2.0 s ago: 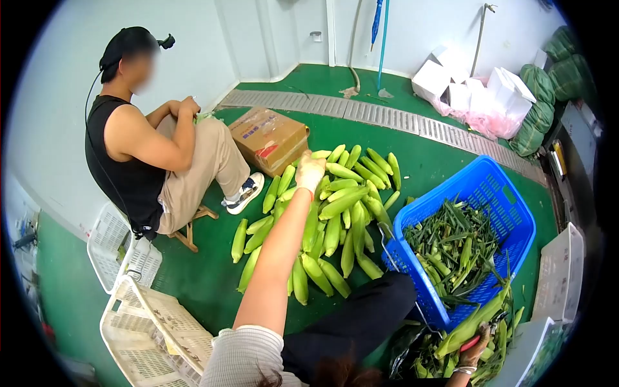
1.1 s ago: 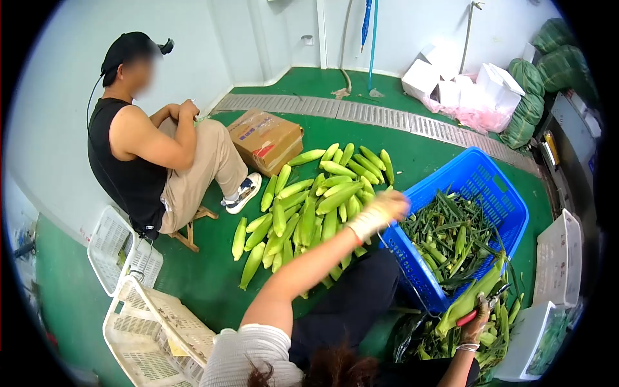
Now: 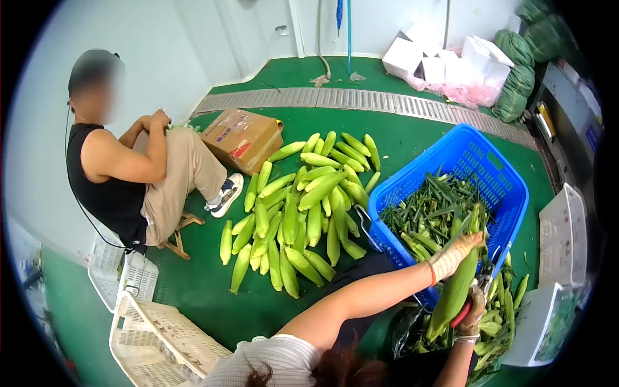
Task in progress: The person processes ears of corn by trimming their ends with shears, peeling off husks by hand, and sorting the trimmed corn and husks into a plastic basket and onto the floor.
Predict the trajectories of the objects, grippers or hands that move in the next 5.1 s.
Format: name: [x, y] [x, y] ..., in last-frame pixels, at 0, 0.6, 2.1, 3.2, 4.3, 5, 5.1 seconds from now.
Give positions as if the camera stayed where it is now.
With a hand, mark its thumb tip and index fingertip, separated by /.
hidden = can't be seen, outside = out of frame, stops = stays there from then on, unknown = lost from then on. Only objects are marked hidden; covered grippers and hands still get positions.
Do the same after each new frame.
red-handled pruning shears: [476, 293] [481, 288] [463, 296] [437, 281] [508, 315] [516, 361] [518, 356]
green ear of corn: [455, 290] [465, 282] [409, 265] [413, 192] [310, 181] [309, 199] [309, 201]
left hand: [480, 229]/[483, 238] [480, 212]/[484, 229] [449, 275]/[458, 253] [404, 162]/[404, 168] [324, 146]/[329, 148] [466, 317]/[464, 317] [471, 324]/[470, 320]
right hand: [476, 289]/[471, 284] [481, 284]/[469, 278] [449, 297]/[460, 280] [424, 284]/[440, 278] [500, 314]/[497, 311] [521, 356]/[517, 349] [524, 351]/[520, 345]

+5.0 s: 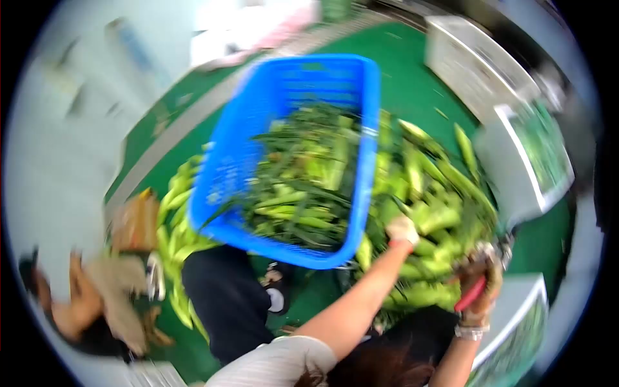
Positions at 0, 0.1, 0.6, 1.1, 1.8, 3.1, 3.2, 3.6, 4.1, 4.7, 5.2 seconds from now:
red-handled pruning shears: [491, 266] [490, 257] [460, 287] [308, 263] [478, 240] [369, 237] [366, 225] [335, 188] [261, 227] [283, 238] [347, 272]
green ear of corn: [184, 239] [185, 240] [193, 249] stops
green ear of corn: [426, 219] [426, 217] [419, 257] [300, 255] [435, 223] [311, 191] [304, 184] [228, 174] [254, 191] [242, 230] [189, 222]
left hand: [407, 227]/[405, 227] [413, 233]/[410, 230] [383, 303]/[401, 269] [241, 305]/[235, 250] [170, 243]/[182, 243] [218, 148]/[240, 158] [207, 149]/[229, 159] [159, 167]/[170, 164] [217, 189]/[228, 171] [232, 244]/[241, 231] [179, 203]/[176, 200]
right hand: [494, 256]/[482, 247] [495, 247]/[483, 238] [469, 280]/[466, 249] [277, 260]/[305, 225] [508, 231]/[513, 205] [334, 244]/[354, 224] [334, 228]/[353, 213] [323, 188]/[343, 178] [240, 246]/[265, 217] [265, 261]/[274, 239] [321, 294]/[344, 277]

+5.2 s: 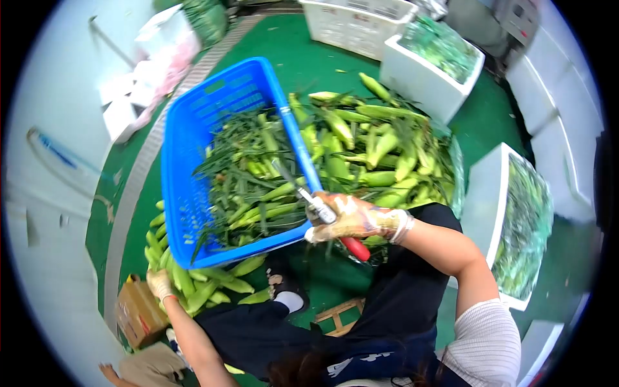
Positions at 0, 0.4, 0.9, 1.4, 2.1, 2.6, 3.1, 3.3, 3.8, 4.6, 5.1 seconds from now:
red-handled pruning shears: [321, 210] [455, 146] [437, 134] [298, 251] [276, 239] [243, 209] [244, 141] [232, 212] [247, 234] [249, 253] [444, 211]
green ear of corn: [180, 276] [183, 278] [187, 281] [191, 284] stops
green ear of corn: [384, 147] [395, 138] [403, 127] [199, 179] [154, 221] [155, 243] [147, 242] [163, 249] [188, 239] [145, 273] hidden
long green corn husk: hidden hidden hidden hidden hidden hidden [229, 129] [242, 153] stops
left hand: [162, 259]/[159, 258] [388, 170]/[386, 170] [387, 156]/[382, 161] [182, 160]/[185, 159] [144, 206]/[154, 203] [150, 207]/[156, 207] [125, 233]/[141, 222] [144, 203]/[167, 203] [221, 222]/[210, 207] [189, 263]/[182, 250] [158, 204]/[151, 198]
right hand: [313, 237]/[323, 217] [445, 147]/[440, 145] [425, 134]/[423, 137] [278, 268]/[297, 243] [255, 246]/[267, 238] [226, 234]/[231, 212] [231, 152]/[244, 134] [217, 233]/[225, 206] [242, 259]/[250, 222] [257, 281]/[256, 243] [429, 226]/[426, 214]

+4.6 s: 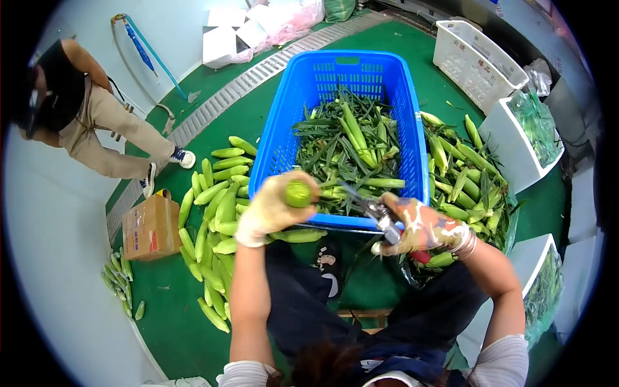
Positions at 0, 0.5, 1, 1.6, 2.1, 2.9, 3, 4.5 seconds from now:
red-handled pruning shears: [384, 223] [513, 256] [531, 253] [453, 246] [371, 183] [358, 182] [373, 178] [377, 187]
green ear of corn: hidden [501, 205] [497, 200] [445, 134] [343, 135] [299, 159] [301, 161] [302, 173]
left hand: [309, 207]/[307, 191] [271, 135]/[264, 126] [489, 211]/[485, 198] [394, 101]/[403, 109] [295, 118]/[302, 121] [256, 125]/[268, 128] [254, 127]/[262, 130] [315, 185]/[316, 156]
right hand: [382, 252]/[392, 216] [502, 261]/[500, 253] [528, 266]/[517, 245] [445, 256]/[451, 235] [355, 188]/[386, 161] [339, 192]/[358, 176] [352, 191]/[369, 177] [363, 210]/[370, 197]

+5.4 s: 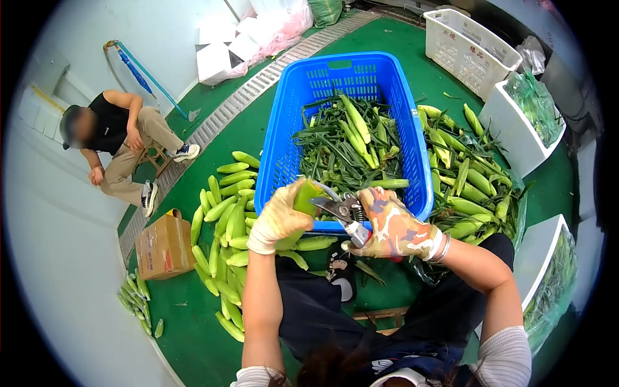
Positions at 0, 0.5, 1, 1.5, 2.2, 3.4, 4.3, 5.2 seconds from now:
red-handled pruning shears: [350, 223] [369, 193] [344, 180] [393, 186] [406, 226] [513, 240] [407, 198] [403, 186]
green ear of corn: [302, 208] [293, 202] [312, 214] [338, 199] [331, 219] hidden hidden hidden
green ear of corn: hidden hidden hidden hidden hidden [482, 202] [325, 171] [321, 179]
left hand: [313, 221]/[320, 194] [301, 213]/[304, 192] [321, 231]/[314, 195] [331, 217]/[311, 187] [297, 209]/[293, 199] [475, 225]/[469, 203] [319, 185]/[317, 161] [266, 144]/[278, 147]
right hand: [353, 245]/[365, 208] [350, 217]/[365, 219] [324, 204]/[326, 201] [350, 210]/[358, 196] [346, 237]/[361, 226] [502, 244]/[509, 231] [404, 215]/[413, 205] [380, 198]/[399, 174]

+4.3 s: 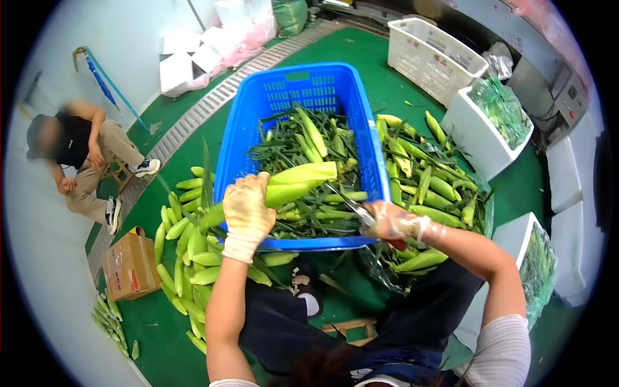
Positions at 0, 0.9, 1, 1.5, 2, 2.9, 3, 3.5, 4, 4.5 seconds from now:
red-handled pruning shears: [363, 214] [356, 204] [365, 201] [314, 222] [341, 218] [520, 232] [513, 239] [486, 259] [391, 210] [334, 166]
green ear of corn: [276, 191] [272, 198] [253, 198] [271, 192] [280, 226] hidden hidden hidden hidden hidden
green ear of corn: hidden hidden hidden hidden hidden [450, 253] [450, 253] [446, 219] [326, 195] [270, 184]
long green corn husk: hidden [322, 184] [331, 169] [344, 178] [344, 178] [344, 178] [344, 178] [344, 178] hidden hidden
left hand: [270, 205]/[267, 181] [217, 163]/[230, 166] [204, 165]/[217, 169] [271, 169]/[269, 166] [289, 237]/[280, 204] [308, 209]/[300, 198] [436, 244]/[433, 239] [439, 248]/[431, 225] [315, 228]/[301, 196] [251, 197]/[261, 166]
right hand: [360, 232]/[369, 220] [332, 217]/[352, 191] [341, 207]/[363, 183] [288, 241]/[302, 215] [333, 240]/[334, 224] [513, 238]/[506, 228] [506, 245]/[502, 236] [475, 267]/[480, 254] [383, 233]/[390, 207] [318, 195]/[337, 158]

